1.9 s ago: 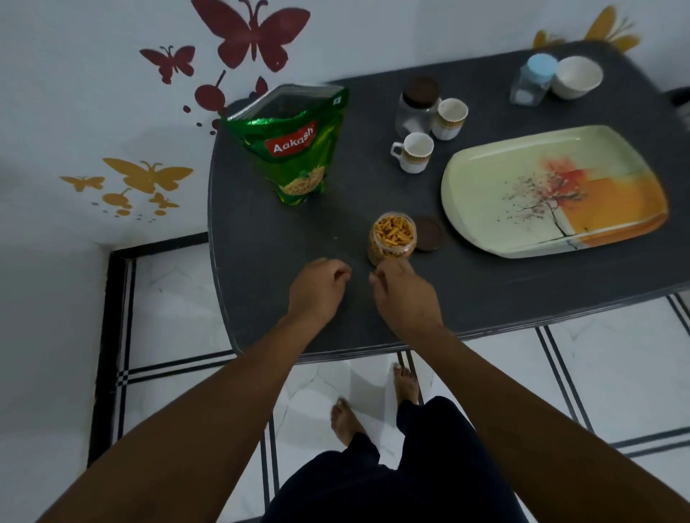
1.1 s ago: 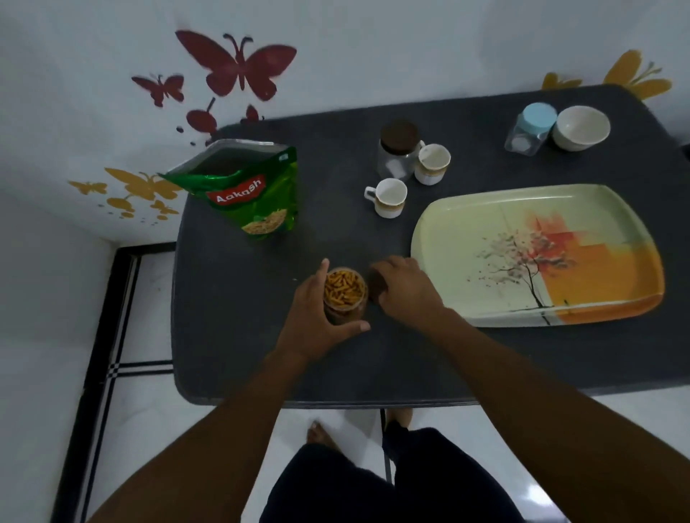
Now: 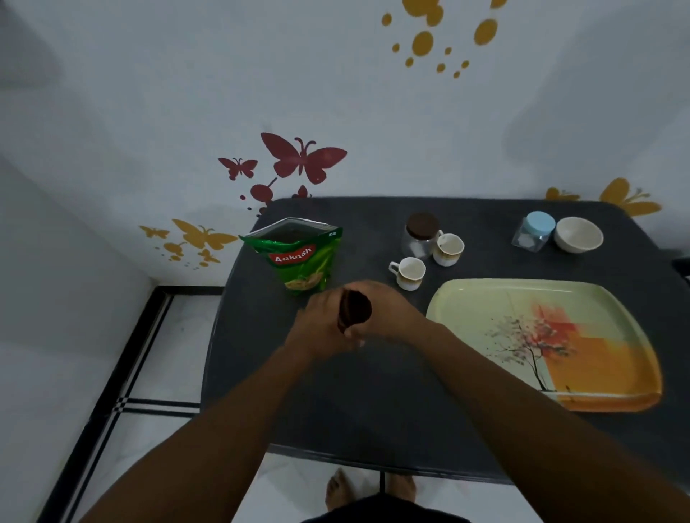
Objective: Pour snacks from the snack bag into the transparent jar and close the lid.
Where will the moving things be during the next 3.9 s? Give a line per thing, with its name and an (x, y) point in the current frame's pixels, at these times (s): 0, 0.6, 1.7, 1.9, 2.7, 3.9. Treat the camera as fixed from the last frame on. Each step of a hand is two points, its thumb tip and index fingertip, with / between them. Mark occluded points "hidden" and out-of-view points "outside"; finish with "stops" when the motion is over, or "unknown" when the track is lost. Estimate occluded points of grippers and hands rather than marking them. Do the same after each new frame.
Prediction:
transparent jar with snack sticks: (345, 316) (346, 320) (359, 300) (362, 300) (380, 292) (472, 279)
brown jar lid: (357, 307) (355, 309) (365, 286) (369, 288) (389, 281) (479, 272)
left hand: (363, 346)/(346, 292) (356, 347)/(339, 287) (373, 325)/(360, 274) (375, 323)/(362, 266) (393, 325)/(385, 270) (417, 316)/(400, 289)
right hand: (346, 332)/(348, 299) (343, 309)/(366, 302) (347, 294)/(366, 266) (353, 282)/(382, 282) (367, 300)/(396, 276) (455, 292)/(475, 261)

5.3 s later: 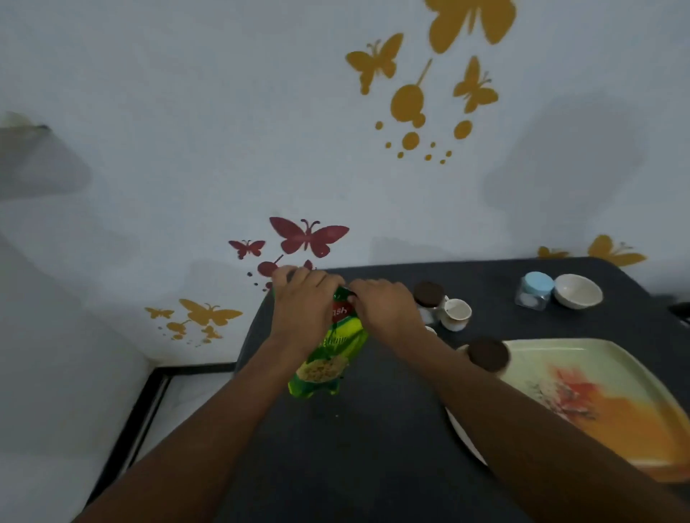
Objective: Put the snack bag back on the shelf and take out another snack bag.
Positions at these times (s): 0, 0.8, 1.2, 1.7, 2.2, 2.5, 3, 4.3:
green Aakash snack bag: (329, 340) outside outside outside outside outside outside outside
left hand: (330, 304)/(337, 287) outside outside outside outside outside outside outside
right hand: (352, 294)/(356, 294) outside unknown

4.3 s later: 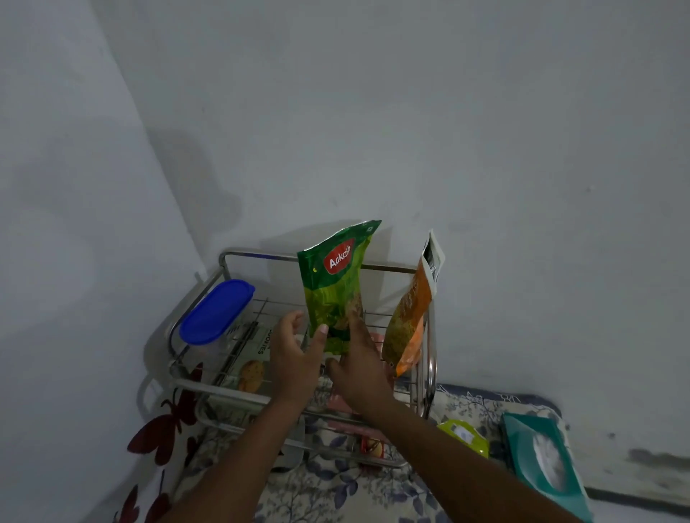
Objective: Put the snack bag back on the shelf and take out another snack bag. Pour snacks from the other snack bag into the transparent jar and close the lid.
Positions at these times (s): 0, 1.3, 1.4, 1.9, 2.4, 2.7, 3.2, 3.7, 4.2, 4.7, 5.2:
green Aakash snack bag: (335, 287) (379, 288) (379, 288) hidden hidden hidden hidden hidden hidden hidden hidden
orange Bikaji snack bag: (413, 315) (345, 394) (311, 489) hidden hidden hidden hidden hidden hidden hidden hidden
left hand: (321, 324)/(304, 313) (335, 425)/(337, 413) outside unknown
right hand: (326, 356)/(349, 304) (380, 370)/(370, 356) (350, 448)/(334, 440) unknown

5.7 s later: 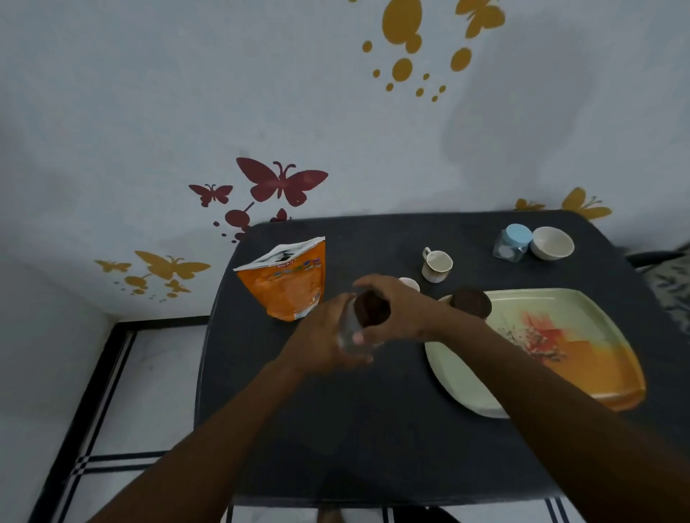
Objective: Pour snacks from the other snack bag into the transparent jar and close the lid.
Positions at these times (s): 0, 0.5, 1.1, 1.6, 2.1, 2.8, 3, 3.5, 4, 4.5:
orange Bikaji snack bag: (286, 280) (286, 280) (286, 280) (286, 280) (300, 280) (366, 185) (393, 161) (408, 190) (416, 258) (426, 298)
transparent jar: (356, 327) (350, 331) (358, 334) (359, 357) stops
brown jar lid: (373, 308) (370, 322) (397, 349) (399, 354) stops
left hand: (375, 359)/(360, 297) (361, 366)/(351, 298) (378, 363)/(351, 319) (375, 370)/(332, 323) (301, 261)/(297, 242) (367, 111)/(358, 113) (403, 62)/(398, 62) (410, 141)/(405, 161) (400, 242)/(394, 239) (382, 292)/(382, 297)
right hand: (354, 333)/(353, 286) (349, 317)/(364, 296) (399, 373)/(388, 324) (397, 346)/(383, 315) (345, 283)/(333, 268) (412, 222)/(382, 250) (461, 185)/(400, 203) (492, 190)/(447, 198) (481, 245)/(468, 246) (492, 282)/(482, 283)

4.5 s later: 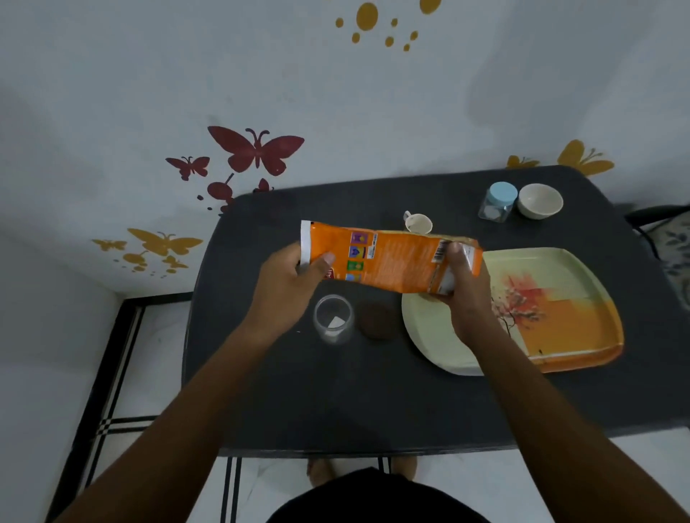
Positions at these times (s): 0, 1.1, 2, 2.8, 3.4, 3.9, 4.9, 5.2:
orange Bikaji snack bag: (388, 259) (378, 266) (379, 264) (374, 264) stops
left hand: (331, 253)/(330, 257) (309, 275)/(311, 269) (306, 280)/(312, 273) (306, 283)/(311, 276) (310, 284)/(314, 277) stops
right hand: (446, 239)/(444, 242) (420, 232)/(445, 229) (418, 229)/(443, 224) (415, 231)/(442, 224) (415, 232)/(441, 224) (418, 233)/(444, 223) (412, 236)/(441, 221) (411, 234)/(441, 217)

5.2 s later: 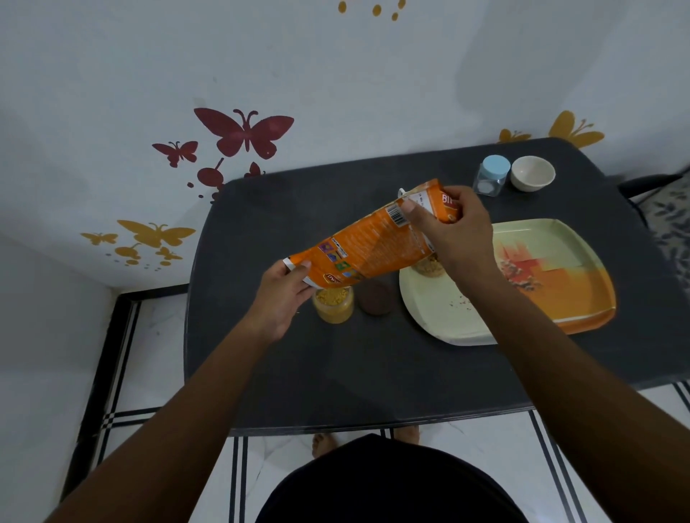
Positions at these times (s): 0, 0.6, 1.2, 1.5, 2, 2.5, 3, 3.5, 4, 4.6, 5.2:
orange Bikaji snack bag: (370, 242) (359, 239) (354, 231) (349, 235) (350, 232) (346, 233) (349, 227) (353, 224) (355, 225) (353, 229) (362, 214)
left hand: (308, 263)/(312, 260) (301, 272)/(305, 271) (302, 282)/(303, 283) (300, 288)/(300, 289) (298, 283)/(301, 284) (297, 283)/(300, 284) (298, 280)/(301, 281) (299, 277)/(301, 275) (299, 275)/(300, 274) (297, 281)/(300, 279) (296, 240)/(295, 236)
right hand: (408, 202)/(437, 186) (389, 193)/(412, 177) (370, 180)/(387, 159) (366, 186)/(380, 165) (369, 182)/(383, 160) (368, 187)/(383, 160) (373, 180)/(389, 154) (380, 177)/(398, 154) (383, 180)/(401, 156) (381, 182)/(397, 161) (411, 161)/(422, 159)

